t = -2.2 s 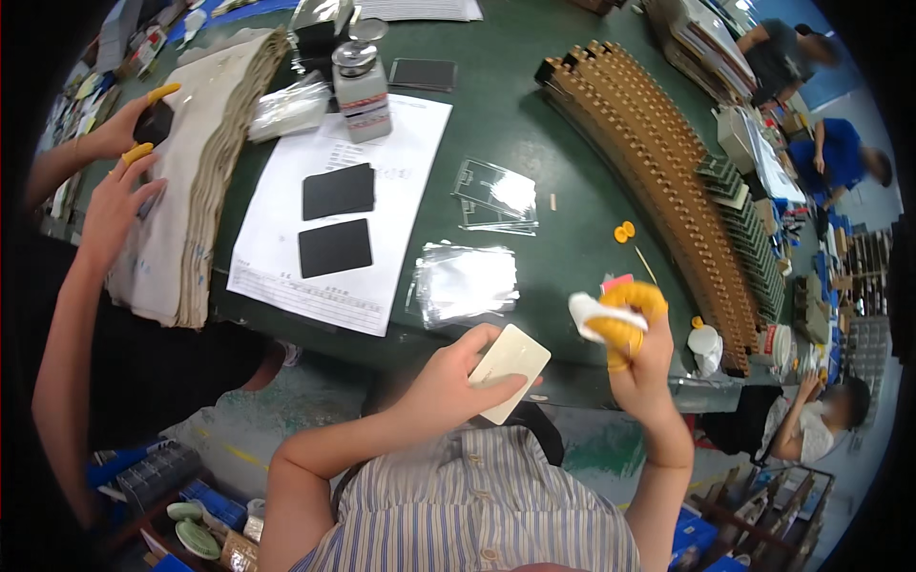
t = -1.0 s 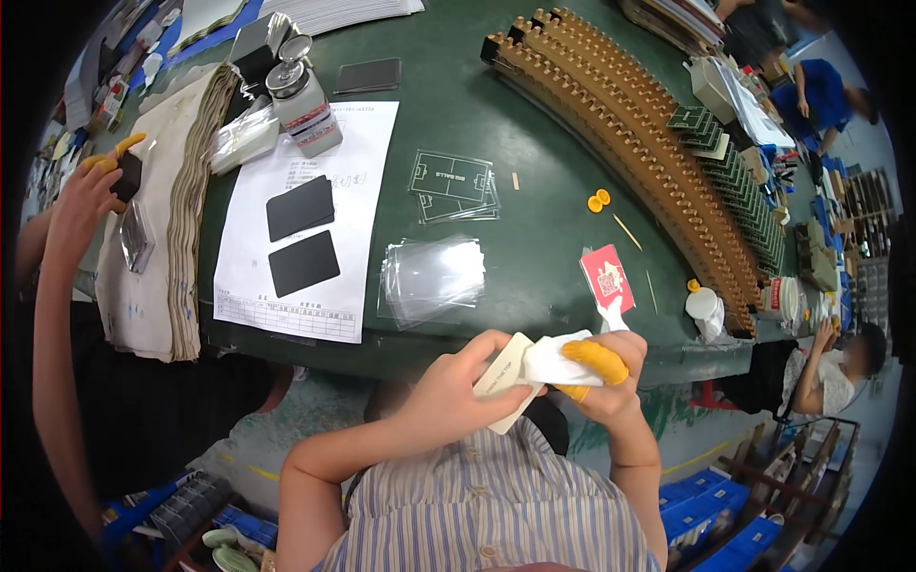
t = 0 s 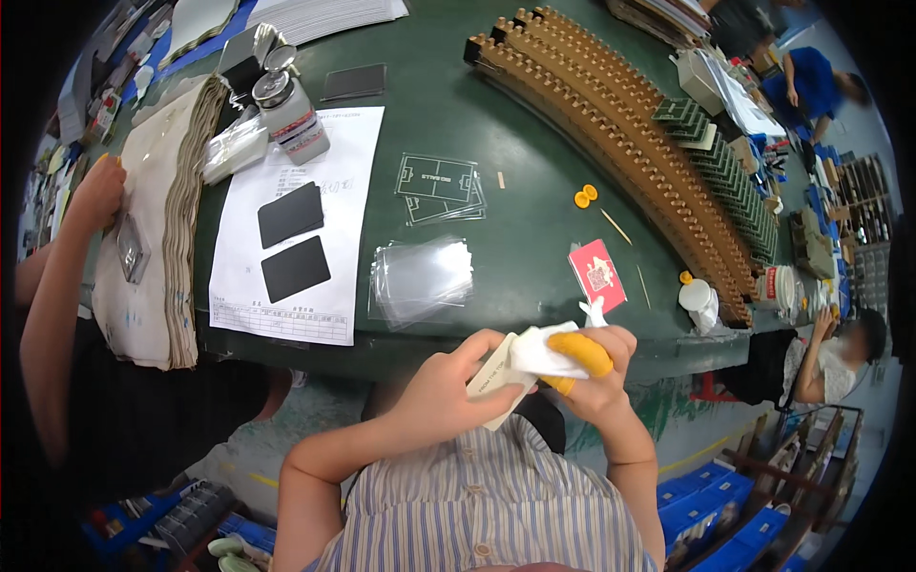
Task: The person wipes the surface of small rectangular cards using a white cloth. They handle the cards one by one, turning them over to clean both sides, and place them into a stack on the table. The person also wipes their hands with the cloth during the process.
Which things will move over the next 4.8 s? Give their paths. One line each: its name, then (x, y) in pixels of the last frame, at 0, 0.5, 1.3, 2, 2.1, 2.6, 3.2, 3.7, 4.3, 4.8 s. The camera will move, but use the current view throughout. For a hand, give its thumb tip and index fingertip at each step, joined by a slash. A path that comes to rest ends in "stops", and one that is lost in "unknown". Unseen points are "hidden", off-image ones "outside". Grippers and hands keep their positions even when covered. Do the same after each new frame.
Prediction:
cream and green printed card: (499, 379) (503, 381) (542, 351) (469, 345) (459, 350) (496, 358) (476, 339) (460, 324) (455, 337) (450, 349)
white cloth: (542, 352) (539, 345) (639, 315) outside outside outside (166, 502) (195, 538) (315, 319) (625, 357)
left hand: (514, 391)/(509, 357) (515, 393)/(511, 358) (549, 365)/(549, 326) (486, 356)/(479, 321) (480, 363)/(470, 327) (510, 367)/(507, 329) (481, 331)/(482, 295) (481, 327)/(481, 290) (432, 330)/(413, 297) (430, 336)/(453, 312)
right hand: (542, 370)/(545, 358) (545, 366)/(542, 351) (637, 315)/(654, 289) outside outside outside (229, 563)/(155, 467) (227, 548)/(212, 511) (334, 306)/(294, 261) (625, 363)/(633, 335)

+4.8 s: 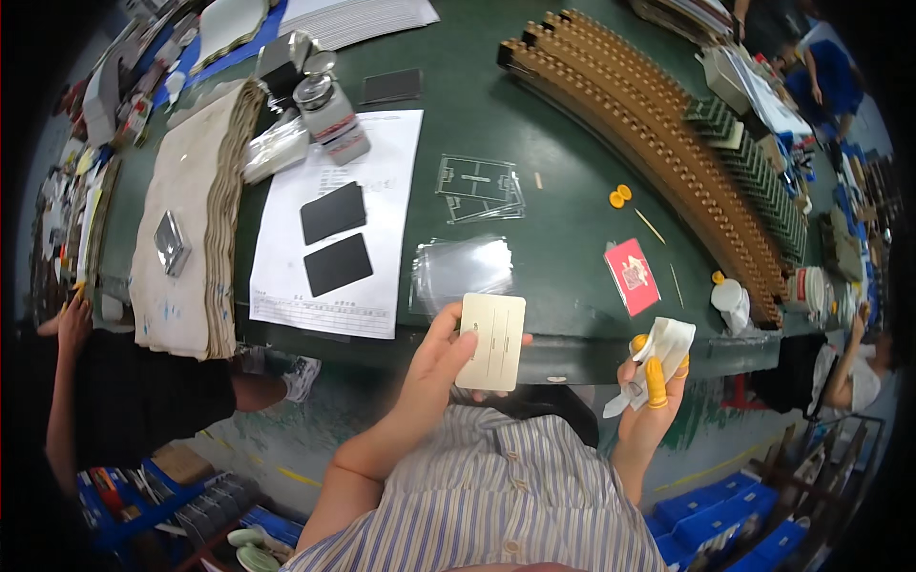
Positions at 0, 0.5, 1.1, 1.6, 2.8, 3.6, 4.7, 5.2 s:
cream and green printed card: (490, 342) (553, 331) (560, 327) (563, 324) (617, 369) (629, 355) (667, 337) (643, 360)
white cloth: (658, 355) (664, 342) (635, 346) (639, 343) (703, 307) stops
left hand: (470, 328)/(493, 306) (512, 307)/(544, 296) (517, 308)/(546, 296) (521, 303)/(551, 295) (605, 371)/(622, 311) (602, 386)/(625, 290) (640, 309)/(641, 295) (607, 385)/(633, 386)
right hand: (658, 360)/(666, 333) (655, 361)/(654, 337) (631, 367)/(633, 335) (624, 365)/(634, 340) (618, 364)/(648, 294) (635, 349)/(661, 289) (678, 333)/(709, 281) (684, 384)/(694, 321)

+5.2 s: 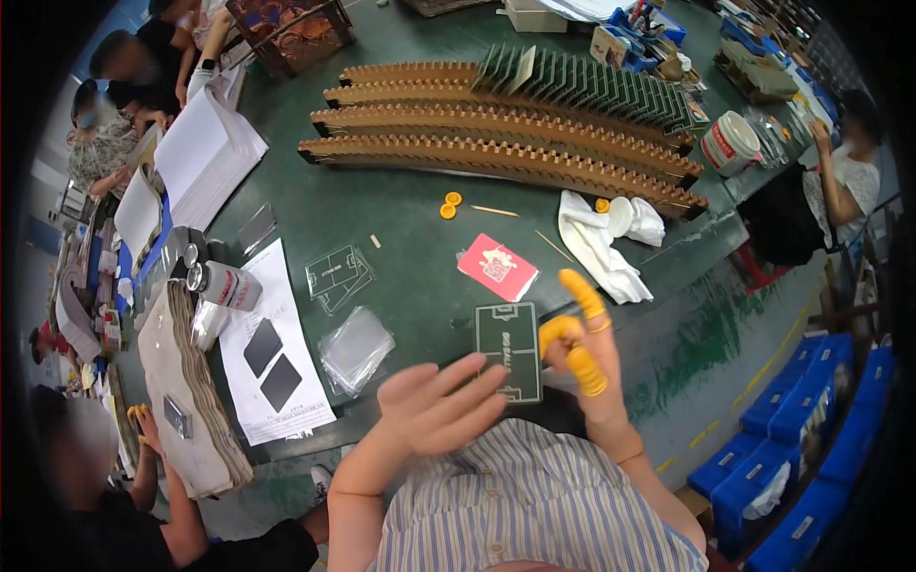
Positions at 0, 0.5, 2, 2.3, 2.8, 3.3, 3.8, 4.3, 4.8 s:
cream and green printed card: (508, 352) (529, 343) (491, 77) hidden hidden hidden hidden hidden hidden
white cloth: (598, 249) (598, 249) (598, 249) (598, 249) (585, 228) (595, 213) (559, 199) (260, 214) (205, 265)
left hand: (485, 391)/(495, 385) (429, 342)/(380, 299) (376, 361)/(418, 375) (372, 359)/(414, 374) (384, 360)/(421, 376) (403, 362)/(436, 377) (387, 363)/(431, 340) (235, 395)/(259, 321) unknown
right hand: (568, 352)/(572, 275) (535, 354)/(569, 270) (472, 56)/(490, 35) (474, 40)/(494, 20) (591, 251)/(601, 242) (622, 203)/(619, 197) (610, 149)/(560, 147) (254, 190)/(246, 182) (228, 245)/(211, 263)

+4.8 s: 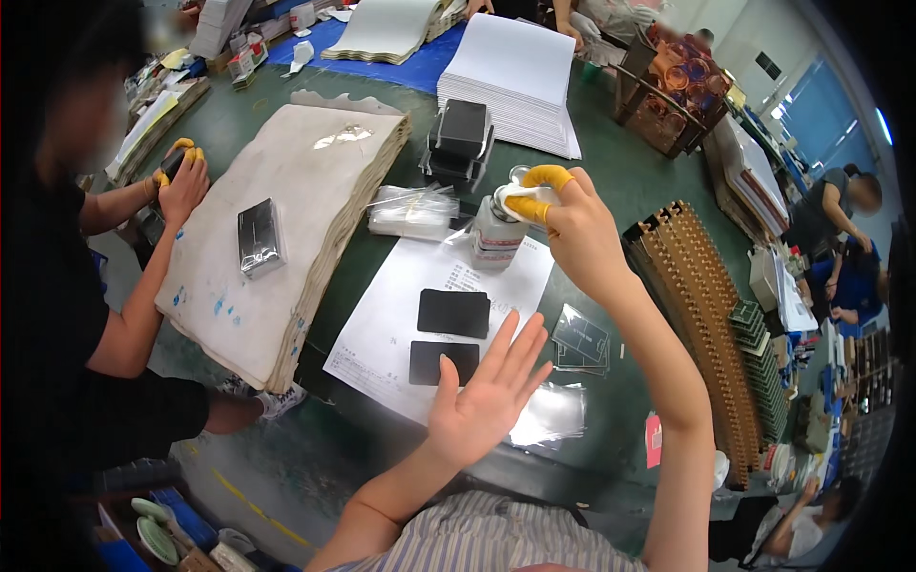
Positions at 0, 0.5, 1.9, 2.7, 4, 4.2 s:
white cloth: (518, 197) (555, 243) (651, 463) (589, 480) (604, 456) (631, 447)
right hand: (556, 218)/(523, 203) (565, 281)/(544, 257) (617, 479)/(640, 462) (585, 489)/(601, 474) (596, 474)/(620, 455) (619, 460)/(630, 446)

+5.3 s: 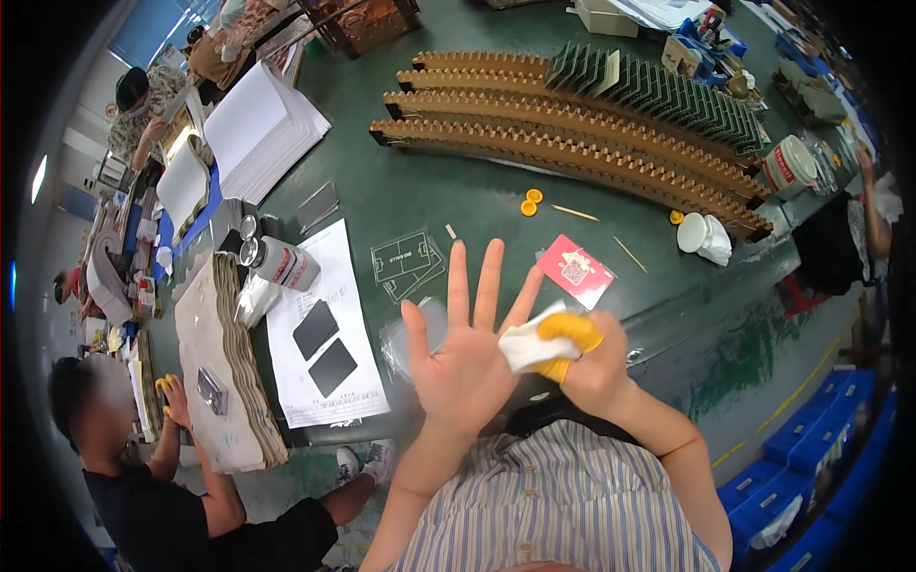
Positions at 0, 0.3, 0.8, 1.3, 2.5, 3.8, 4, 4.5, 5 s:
white cloth: (531, 342) (560, 318) (536, 337) (561, 322) (566, 327) (547, 337) (583, 322) (571, 331) (602, 302)
left hand: (410, 301)/(463, 242) (419, 294)/(472, 238) (418, 306)/(476, 249) (416, 317)/(465, 253) (380, 357)/(406, 274) (434, 450)/(383, 342) (432, 453)/(382, 344) (426, 415)/(405, 310) (427, 403)/(427, 305)
right hand: (531, 357)/(544, 327) (542, 349)/(558, 316) (538, 360)/(548, 336) (558, 330)/(578, 305) (560, 352)/(565, 327) (553, 352)/(551, 332) (578, 341)/(572, 323) (569, 341)/(582, 323) (591, 321)/(596, 304)

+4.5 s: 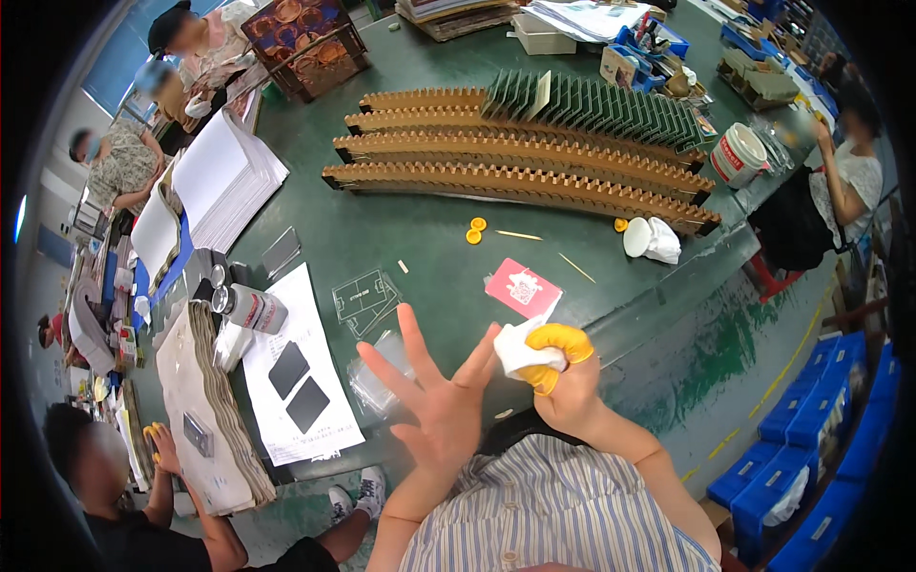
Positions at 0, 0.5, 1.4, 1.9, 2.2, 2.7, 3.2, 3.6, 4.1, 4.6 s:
white cloth: (522, 349) (548, 318) (523, 347) (502, 334) (516, 347) (617, 247) (623, 255) stops
clear card with football pitch print: (359, 295) (359, 295) (359, 295) (359, 295) (359, 295) (359, 295) (359, 295) (361, 298) (444, 344) (482, 379)
left hand: (382, 437)/(356, 345) (382, 427)/(377, 339) (431, 364)/(489, 327) (433, 367)/(479, 323) (412, 370)/(453, 316) (411, 392)/(419, 371) (358, 318)/(329, 281) (362, 322)/(335, 292) (419, 366)/(407, 349) (454, 403)/(442, 362)
right hand: (520, 359)/(528, 340) (538, 337)/(538, 321) (522, 364)/(517, 346) (496, 362)/(498, 334) (523, 360)/(521, 334) (616, 268)/(624, 241) (635, 276)/(642, 251) (637, 292)/(641, 272) (514, 372)/(518, 313) (507, 379)/(498, 337)

